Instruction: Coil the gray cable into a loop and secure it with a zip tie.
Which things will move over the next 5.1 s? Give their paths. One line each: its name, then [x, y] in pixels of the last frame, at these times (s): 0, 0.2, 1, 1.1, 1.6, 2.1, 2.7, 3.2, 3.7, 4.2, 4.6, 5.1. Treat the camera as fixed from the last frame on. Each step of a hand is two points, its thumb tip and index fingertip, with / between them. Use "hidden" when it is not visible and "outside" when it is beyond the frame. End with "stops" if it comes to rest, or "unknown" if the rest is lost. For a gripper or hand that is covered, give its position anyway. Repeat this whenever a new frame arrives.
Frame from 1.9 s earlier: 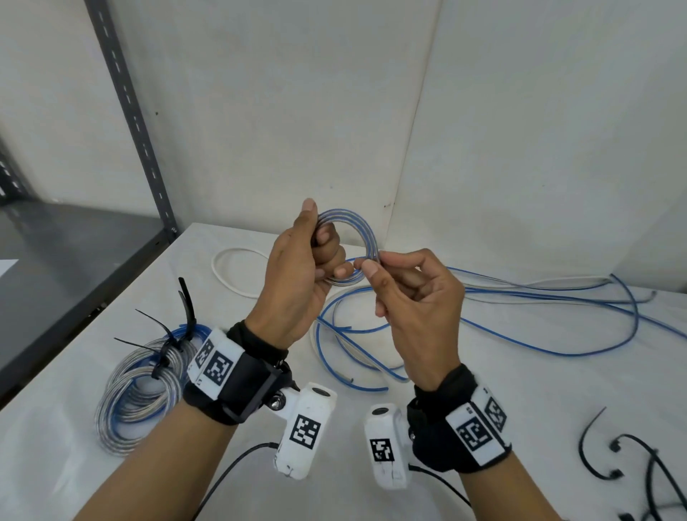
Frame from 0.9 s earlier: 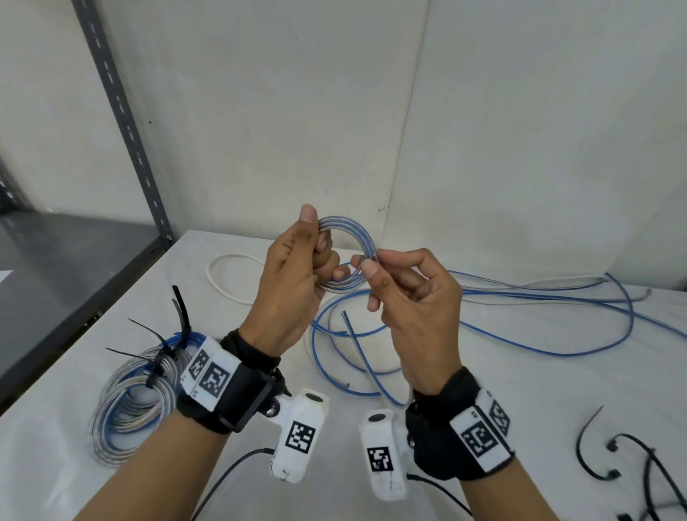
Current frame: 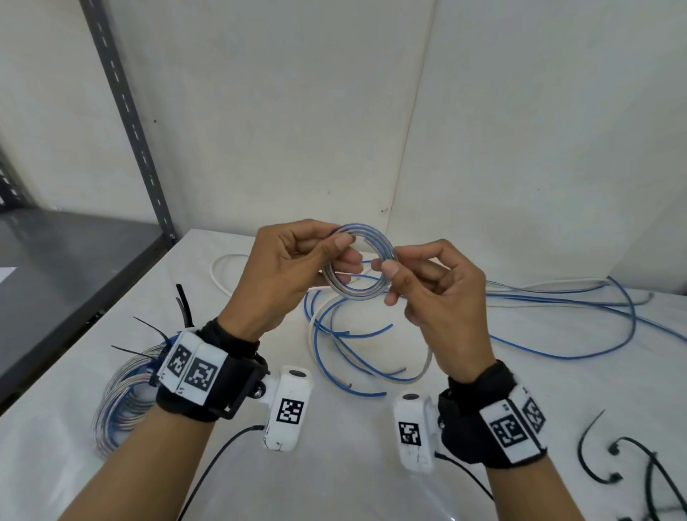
gray cable with blue stripe: [359, 261] [362, 294] [356, 266] [364, 281] [356, 249] [361, 289] [346, 267] [367, 290] [364, 269] [371, 264] [366, 311] [362, 248]
left hand: [344, 241]/[353, 240] [361, 247]/[362, 290] [344, 228]/[348, 262] [355, 256]/[362, 267] [336, 232]/[341, 235] [348, 236]/[365, 268] [326, 216]/[321, 259] [363, 273]/[366, 279] [351, 251]/[352, 253] [354, 248]/[357, 251] [366, 295]/[362, 297] [338, 234]/[344, 240]
right hand: [389, 264]/[402, 263] [384, 283]/[392, 277] [389, 265]/[397, 268] [393, 272]/[401, 273] [400, 259]/[401, 255] [391, 271]/[391, 267] [394, 266]/[395, 262] [394, 285]/[398, 275] [411, 258]/[409, 257] [393, 266]/[409, 251] [384, 295]/[383, 281] [400, 258]/[405, 253]

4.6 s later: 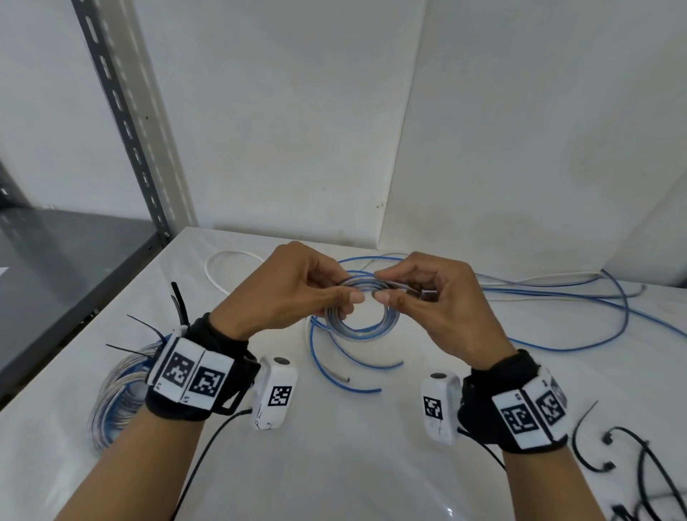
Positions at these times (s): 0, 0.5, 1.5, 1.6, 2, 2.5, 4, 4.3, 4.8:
gray cable with blue stripe: [362, 306] [357, 243] [345, 269] [345, 265] [355, 265] [352, 303] [433, 361] [468, 410] [454, 391]
black zip tie: [574, 440] [574, 440] [574, 440] [574, 440] [574, 440] [574, 440] [574, 440] [574, 440] [544, 361]
left hand: [362, 290]/[357, 292] [333, 229]/[339, 235] [331, 218]/[330, 264] [327, 213]/[326, 258] [332, 216]/[344, 263] [354, 294]/[351, 291] [450, 324]/[437, 355] [486, 363]/[460, 396] [461, 340]/[442, 374]
right hand: [379, 290]/[379, 276] [395, 252]/[400, 247] [392, 260]/[394, 258] [385, 260]/[387, 257] [378, 268]/[393, 258] [375, 284]/[377, 283] [469, 327]/[479, 335] [563, 406]/[606, 402] [538, 332]/[546, 343]

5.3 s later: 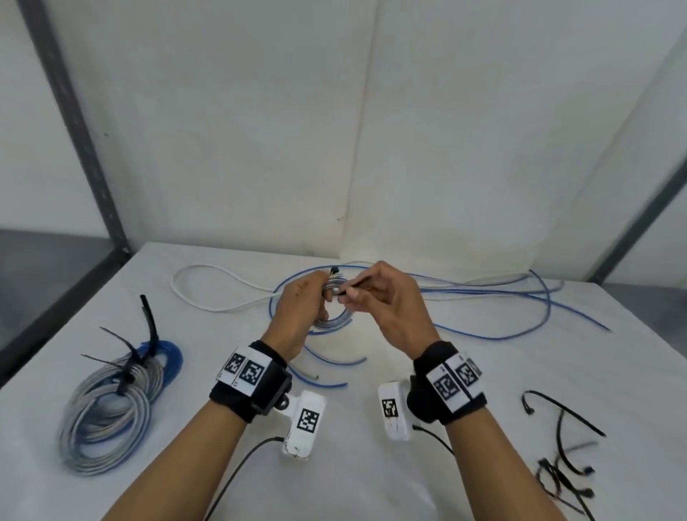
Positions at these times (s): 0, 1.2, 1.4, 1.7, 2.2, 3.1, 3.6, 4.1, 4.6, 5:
gray cable with blue stripe: [334, 304] [308, 278] [312, 279] [318, 283] [345, 309] [356, 327] [351, 325] [233, 338] [128, 392] [128, 442]
black zip tie: [341, 281] [327, 282] [329, 284] [337, 287] [352, 292] [377, 283] [371, 282] [264, 297] [163, 338] [160, 362]
left hand: [325, 271]/[333, 292] [319, 255]/[327, 261] [322, 257]/[331, 262] [330, 263]/[338, 269] [345, 286]/[352, 298] [365, 303]/[362, 317] [363, 304]/[357, 319] [241, 351]/[250, 344] [175, 438]/[150, 402] [186, 481]/[147, 467]
right hand: [352, 290]/[358, 289] [334, 278]/[322, 280] [338, 279]/[326, 286] [344, 276]/[338, 279] [358, 266]/[360, 270] [392, 251]/[396, 258] [382, 249]/[381, 254] [262, 259]/[245, 270] [150, 311]/[129, 328] [160, 327]/[137, 348]

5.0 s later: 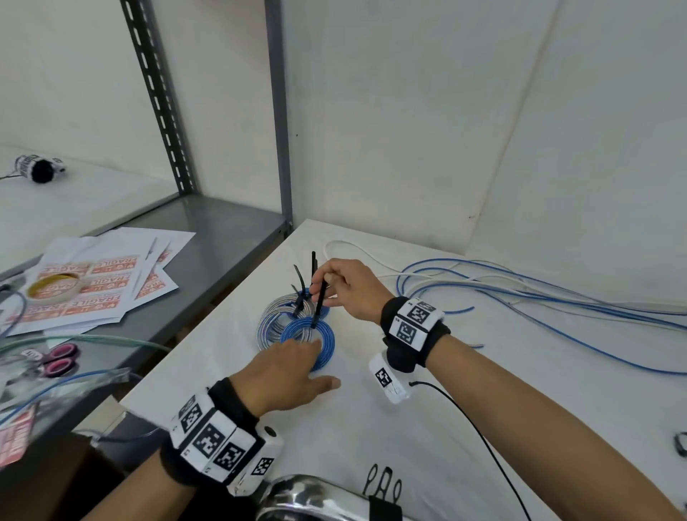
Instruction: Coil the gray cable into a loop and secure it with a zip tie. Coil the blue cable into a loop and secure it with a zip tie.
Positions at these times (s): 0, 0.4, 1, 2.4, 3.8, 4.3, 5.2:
gray cable with blue stripe: [307, 343] [327, 346] stops
black zip tie: [320, 302] [317, 308] [312, 317] hidden hidden hidden hidden
blue cable: hidden hidden [415, 330] [464, 211] [461, 276] [468, 270] [477, 263]
left hand: [338, 382]/[311, 366] [384, 339]/[367, 320] [410, 324]/[401, 315] [420, 209]/[424, 198] [456, 263]/[462, 261] [452, 262]/[450, 261] [458, 252]/[456, 247]
right hand: [331, 273]/[316, 283] [378, 274]/[371, 280] [432, 321]/[435, 324] [484, 251]/[480, 240] [453, 273]/[464, 278] [465, 255]/[464, 253] [479, 248]/[475, 240]

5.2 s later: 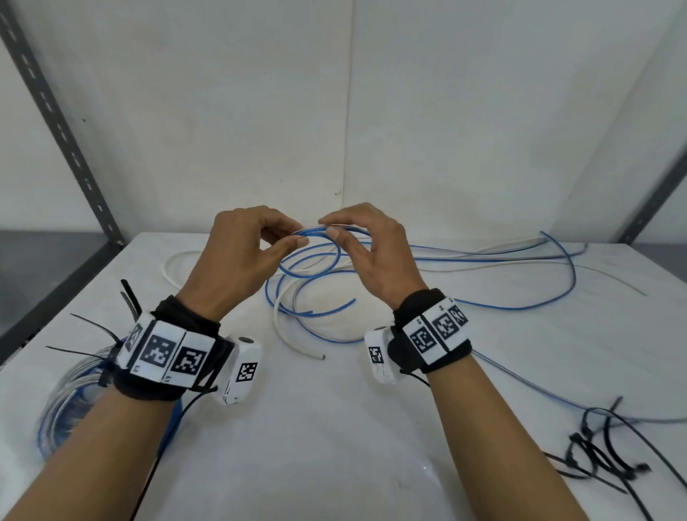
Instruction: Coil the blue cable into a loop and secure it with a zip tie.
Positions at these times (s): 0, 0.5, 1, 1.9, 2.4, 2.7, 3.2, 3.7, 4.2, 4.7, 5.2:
blue cable: [313, 250] [321, 201] [328, 167] [320, 257] [300, 221] [309, 235] [308, 231] [296, 213] [303, 215] [296, 264] [281, 218]
left hand: [305, 237]/[302, 232] [279, 198]/[275, 196] [282, 189]/[273, 182] [312, 245]/[308, 239] [277, 208]/[279, 208] [297, 224]/[295, 217] [299, 220]/[297, 218] [281, 201]/[282, 202] [286, 201]/[288, 203] [299, 215]/[291, 255] [253, 184]/[263, 211]
right hand: [329, 227]/[323, 218] [396, 220]/[393, 219] [425, 152]/[406, 152] [353, 207]/[347, 212] [324, 215]/[332, 216] [331, 223]/[341, 222] [364, 193]/[368, 201] [331, 209]/[332, 209] [323, 217]/[332, 211] [307, 248]/[309, 241] [303, 218]/[301, 205]

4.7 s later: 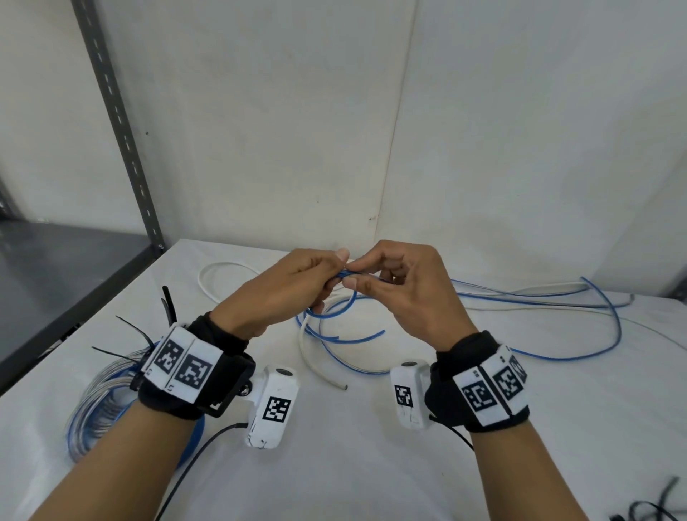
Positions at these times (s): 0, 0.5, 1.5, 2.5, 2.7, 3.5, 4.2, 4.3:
blue cable: [335, 292] [326, 246] [318, 237] [329, 261] [334, 265] [338, 239] [320, 261] [320, 252]
left hand: [343, 244]/[331, 282] [302, 209]/[309, 237] [285, 205]/[299, 231] [327, 240]/[324, 234] [328, 252]/[328, 242] [318, 230]/[320, 226] [310, 206]/[305, 253] [300, 200]/[300, 244]
right hand: [347, 276]/[350, 270] [347, 247]/[346, 234] [346, 249]/[350, 248] [355, 248]/[362, 249] [350, 256]/[358, 249] [360, 243]/[367, 233] [367, 246]/[361, 239] [371, 244]/[365, 242]

